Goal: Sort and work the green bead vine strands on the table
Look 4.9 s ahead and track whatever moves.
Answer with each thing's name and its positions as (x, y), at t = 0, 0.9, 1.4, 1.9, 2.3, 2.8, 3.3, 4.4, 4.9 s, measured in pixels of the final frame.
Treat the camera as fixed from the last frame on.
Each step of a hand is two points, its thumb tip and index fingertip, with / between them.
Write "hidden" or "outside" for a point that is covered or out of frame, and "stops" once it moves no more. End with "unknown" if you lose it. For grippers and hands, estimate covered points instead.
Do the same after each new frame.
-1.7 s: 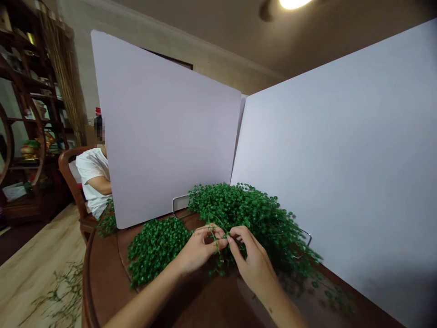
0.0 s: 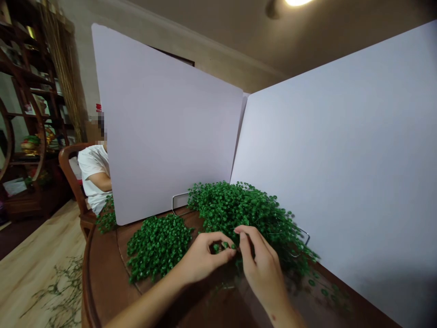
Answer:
green bead vine strand: (227, 260) (222, 261) (221, 258) (222, 259) (228, 270) (234, 301) (235, 298) (226, 284) (243, 298)
left hand: (235, 252)/(237, 252) (232, 248)/(229, 244) (228, 248)/(224, 249) (221, 249)/(224, 251) (227, 258)/(227, 260) (241, 291)/(246, 278) (241, 285)/(244, 279) (225, 255)/(227, 270) (242, 284)/(249, 289)
right hand: (242, 237)/(235, 232) (234, 245)/(226, 238) (234, 248)/(225, 240) (230, 247)/(226, 251) (239, 240)/(234, 239) (211, 241)/(202, 233) (213, 230)/(207, 222) (235, 256)/(234, 260) (227, 237)/(224, 240)

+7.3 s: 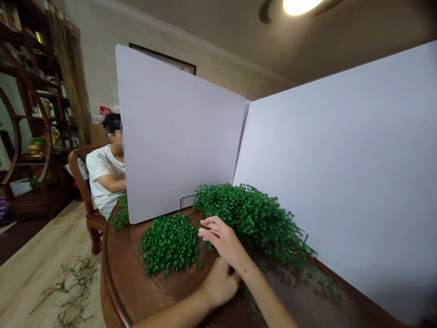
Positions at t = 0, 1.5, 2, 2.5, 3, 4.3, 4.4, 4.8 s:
green bead vine strand: (247, 296) (247, 283) (243, 284) (237, 294) (235, 289) (239, 271) (238, 273) (228, 277)
left hand: (242, 271)/(248, 263) (235, 257)/(240, 268) (231, 257)/(238, 270) (237, 265)/(247, 273) (231, 251)/(238, 254) (235, 244)/(234, 243) (237, 248)/(235, 246) (233, 246)/(231, 250)
right hand: (203, 229)/(205, 226) (240, 255)/(234, 255) (236, 246)/(232, 250) (217, 225)/(213, 224) (204, 216)/(200, 210) (237, 243)/(238, 245) (235, 244)/(237, 246) (233, 244)/(229, 241)

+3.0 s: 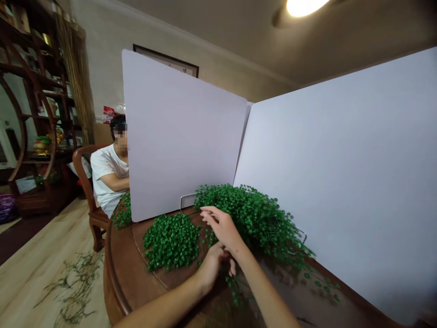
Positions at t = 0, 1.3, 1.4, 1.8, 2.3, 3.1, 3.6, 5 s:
green bead vine strand: (233, 286) (237, 269) (237, 271) (226, 274) (225, 278) (230, 322) hidden (228, 280)
left hand: (230, 250)/(237, 253) (234, 243)/(233, 242) (236, 246)/(234, 245) (232, 245)/(230, 249) (229, 245)/(233, 253) (247, 276)/(255, 285) unknown
right hand: (205, 215)/(200, 210) (236, 242)/(236, 244) (234, 243)/(236, 245) (232, 243)/(228, 240) (234, 247)/(231, 247) (242, 231)/(242, 233) (197, 229)/(194, 220) (237, 254)/(231, 254)

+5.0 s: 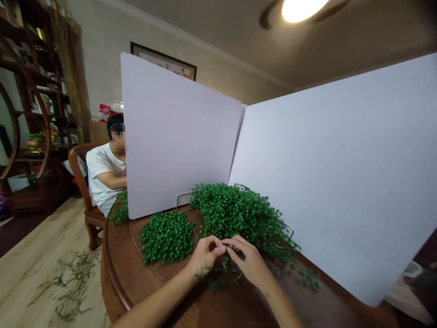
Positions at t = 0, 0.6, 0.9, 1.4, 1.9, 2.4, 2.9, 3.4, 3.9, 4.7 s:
green bead vine strand: (220, 271) (217, 272) (216, 275) (227, 259) (226, 264) (225, 267) (253, 276) (246, 289) (219, 277) (216, 277)
left hand: (229, 246)/(222, 250) (226, 244)/(221, 248) (224, 240)/(221, 245) (207, 222)/(207, 226) (201, 223)/(203, 225) (229, 244)/(226, 249) (227, 244)/(223, 247) (210, 257)/(210, 259) (211, 236)/(209, 245) (222, 251)/(217, 252)
right hand: (229, 247)/(223, 248) (228, 245)/(223, 248) (228, 243)/(222, 245) (242, 234)/(236, 231) (234, 237)/(232, 239) (232, 239)/(227, 237) (250, 238)/(244, 238) (237, 243)/(233, 244) (225, 246)/(219, 242) (222, 251)/(219, 249)

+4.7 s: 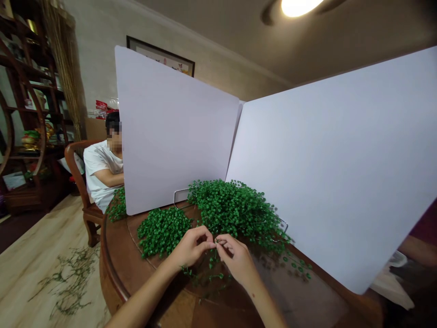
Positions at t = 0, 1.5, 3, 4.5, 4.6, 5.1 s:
green bead vine strand: (211, 269) (211, 276) (207, 268) (216, 259) (216, 258) (214, 265)
left hand: (217, 244)/(212, 246) (181, 221)/(182, 225) (216, 246)/(209, 242) (184, 223)/(184, 223) (181, 226)/(183, 225) (219, 253)/(216, 253)

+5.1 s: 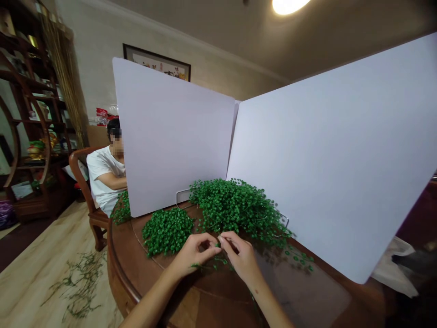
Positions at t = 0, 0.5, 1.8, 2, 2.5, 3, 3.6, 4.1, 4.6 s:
green bead vine strand: (216, 260) (211, 255) (209, 258) (208, 259) (210, 254) (210, 254) (208, 253) (208, 258) (212, 261)
left hand: (220, 248)/(218, 249) (215, 240)/(212, 239) (214, 242)/(210, 248) (215, 243)/(212, 250) (188, 221)/(189, 226) (210, 236)/(210, 237) (214, 242)/(209, 242) (215, 245)/(211, 248) (219, 255)/(216, 257)
right hand: (220, 239)/(219, 242) (217, 242)/(217, 247) (216, 247)/(217, 256) (218, 243)/(219, 252) (217, 241)/(215, 245) (218, 242)/(215, 243) (216, 245)/(214, 243) (216, 245)/(215, 250) (222, 239)/(222, 249)

